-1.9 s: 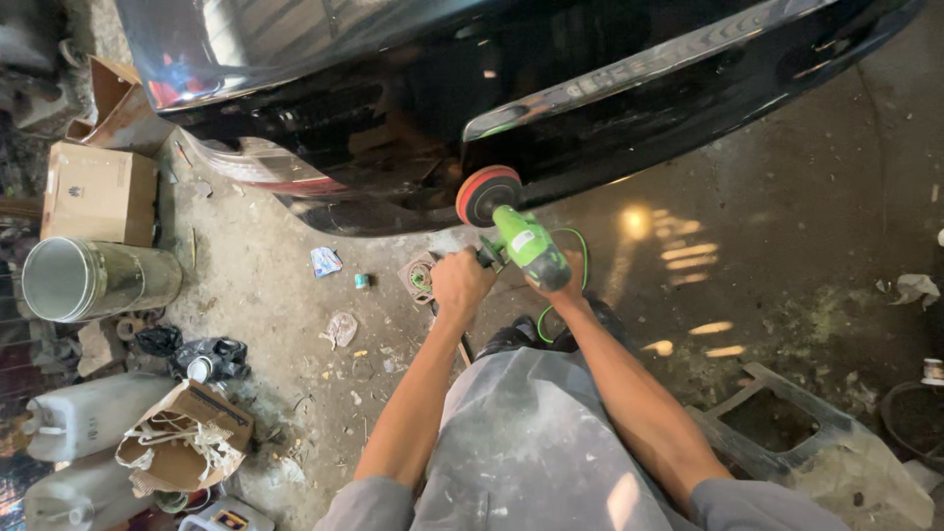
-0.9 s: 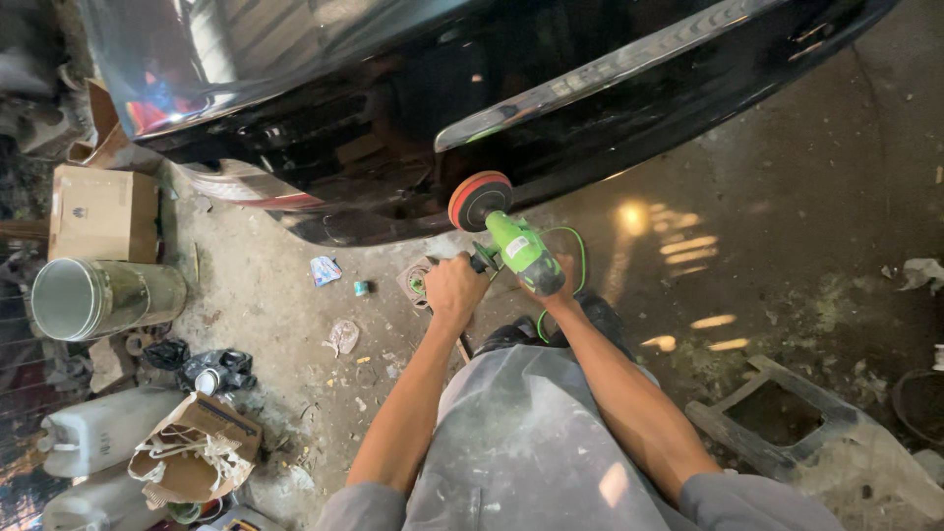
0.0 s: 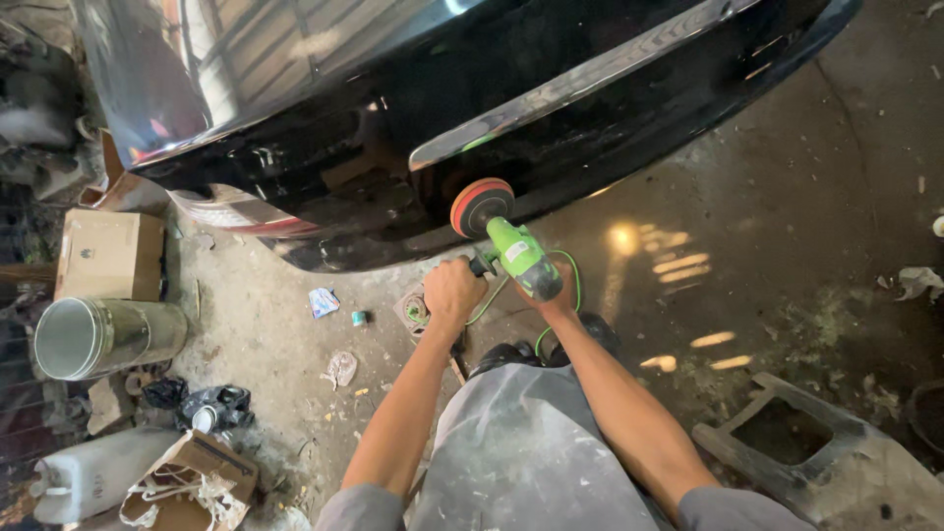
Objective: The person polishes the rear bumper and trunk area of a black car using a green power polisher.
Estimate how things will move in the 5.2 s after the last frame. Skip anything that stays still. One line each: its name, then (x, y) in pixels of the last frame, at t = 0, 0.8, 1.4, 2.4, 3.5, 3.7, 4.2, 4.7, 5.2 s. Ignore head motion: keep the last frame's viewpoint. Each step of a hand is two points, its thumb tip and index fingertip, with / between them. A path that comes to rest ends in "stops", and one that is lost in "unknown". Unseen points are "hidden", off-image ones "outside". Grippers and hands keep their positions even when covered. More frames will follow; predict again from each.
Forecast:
green power polisher: (509, 242) (491, 246) (527, 237) (500, 227) (565, 224) (548, 230) (487, 251) (485, 250) (487, 262)
left hand: (477, 277)/(466, 272) (463, 282)/(452, 278) (498, 275)/(483, 273) (472, 269)/(460, 263) (528, 260)/(517, 255) (514, 267)/(502, 265) (460, 291)/(452, 287) (461, 291)/(450, 287) (462, 300)/(450, 299)
right hand: (517, 275)/(526, 278) (505, 281)/(517, 278) (534, 273)/(545, 269) (514, 264)/(523, 259) (564, 259)/(571, 254) (552, 268)/(560, 260) (502, 288)/(512, 282) (498, 288)/(510, 282) (503, 294)/(510, 294)

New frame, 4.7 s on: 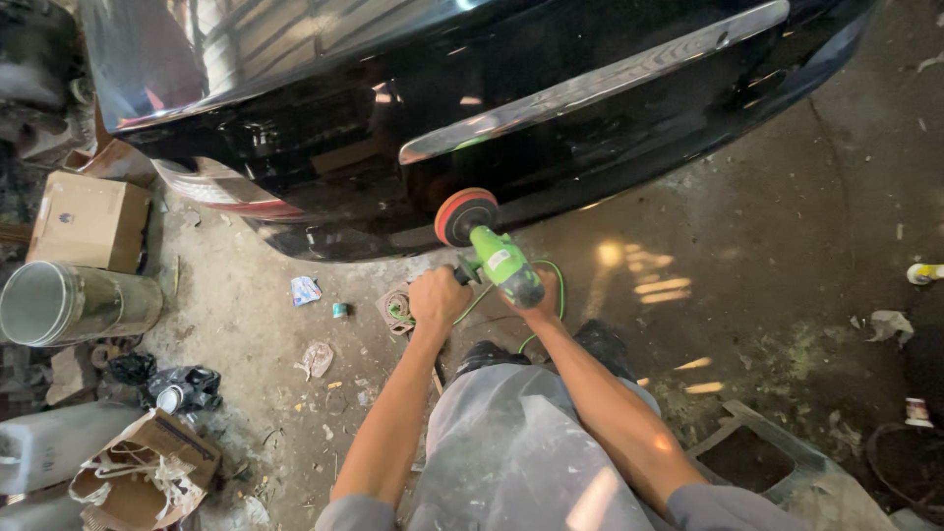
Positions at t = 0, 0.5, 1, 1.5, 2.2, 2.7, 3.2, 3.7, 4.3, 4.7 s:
green power polisher: (491, 249) (491, 262) (524, 246) (599, 223) (552, 223) (576, 215) (554, 218) (599, 223) (540, 255) (509, 267)
left hand: (463, 287)/(451, 283) (462, 297)/(450, 295) (488, 283)/(478, 280) (562, 252)/(552, 249) (529, 262)/(512, 259) (540, 253)/(528, 250) (526, 255)/(509, 255) (568, 259)/(552, 256) (509, 289)/(500, 283) (474, 303)/(468, 297)
right hand: (499, 289)/(512, 284) (502, 296)/(509, 296) (532, 282)/(537, 283) (595, 255)/(599, 246) (562, 261)/(575, 260) (580, 251)/(590, 251) (564, 254)/(574, 235) (597, 259)/(614, 249) (547, 285)/(562, 292) (514, 305)/(525, 300)

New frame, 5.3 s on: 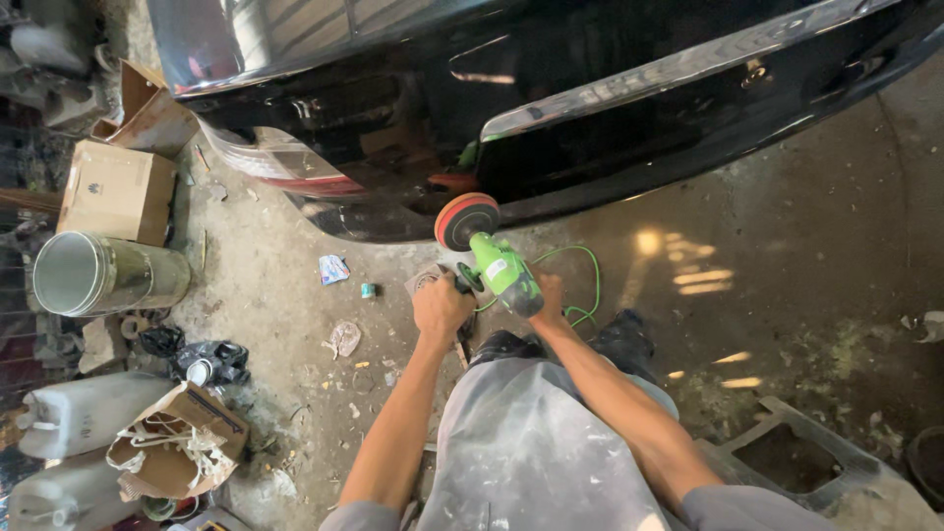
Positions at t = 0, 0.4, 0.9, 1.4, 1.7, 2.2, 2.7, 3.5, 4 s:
green power polisher: (491, 257) (509, 248) (559, 223) (609, 207) (654, 193) (714, 178) (772, 164) (789, 167) (749, 178)
left hand: (468, 291)/(456, 283) (481, 281)/(469, 276) (530, 256)/(514, 251) (576, 241)/(564, 238) (614, 228)/(604, 229) (677, 215)/(664, 213) (728, 196)/(717, 197) (746, 194)/(740, 195) (703, 203)/(697, 207)
right hand: (512, 283)/(515, 278) (520, 281)/(529, 277) (562, 263)/(570, 259) (607, 252)/(614, 236) (643, 230)/(654, 214) (703, 210)/(719, 188) (754, 202)/(772, 177) (761, 202)/(769, 187) (729, 208)/(738, 191)

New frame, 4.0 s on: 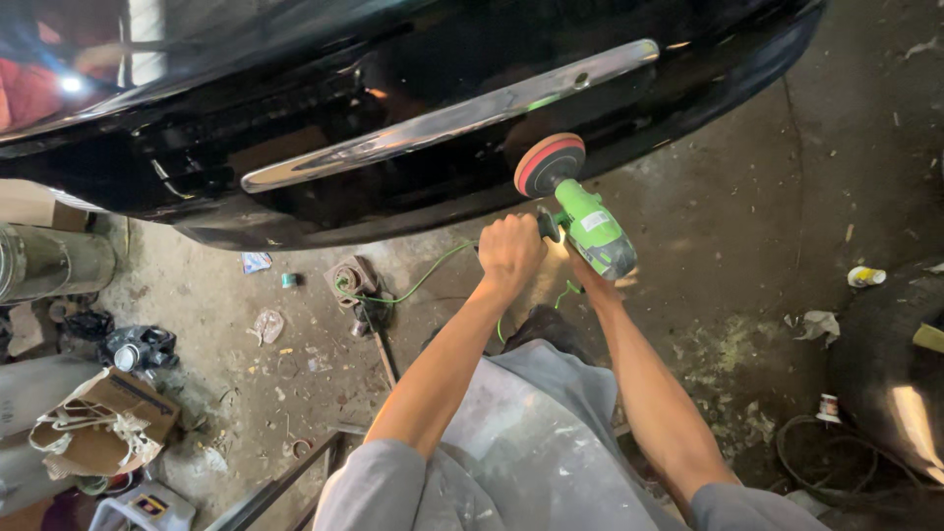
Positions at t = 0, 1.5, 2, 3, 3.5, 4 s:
green power polisher: (577, 207) (618, 192) (580, 210) (459, 257) (415, 259) (410, 243)
left hand: (529, 234)/(526, 237) (568, 218)/(567, 219) (537, 240)/(530, 239) (417, 292)/(411, 287) (371, 302)/(364, 294) (374, 291)/(363, 282)
right hand: (565, 234)/(572, 218) (598, 225)/(601, 224) (567, 240)/(578, 218) (458, 285)/(461, 263) (427, 286)/(429, 272) (423, 272)/(424, 267)

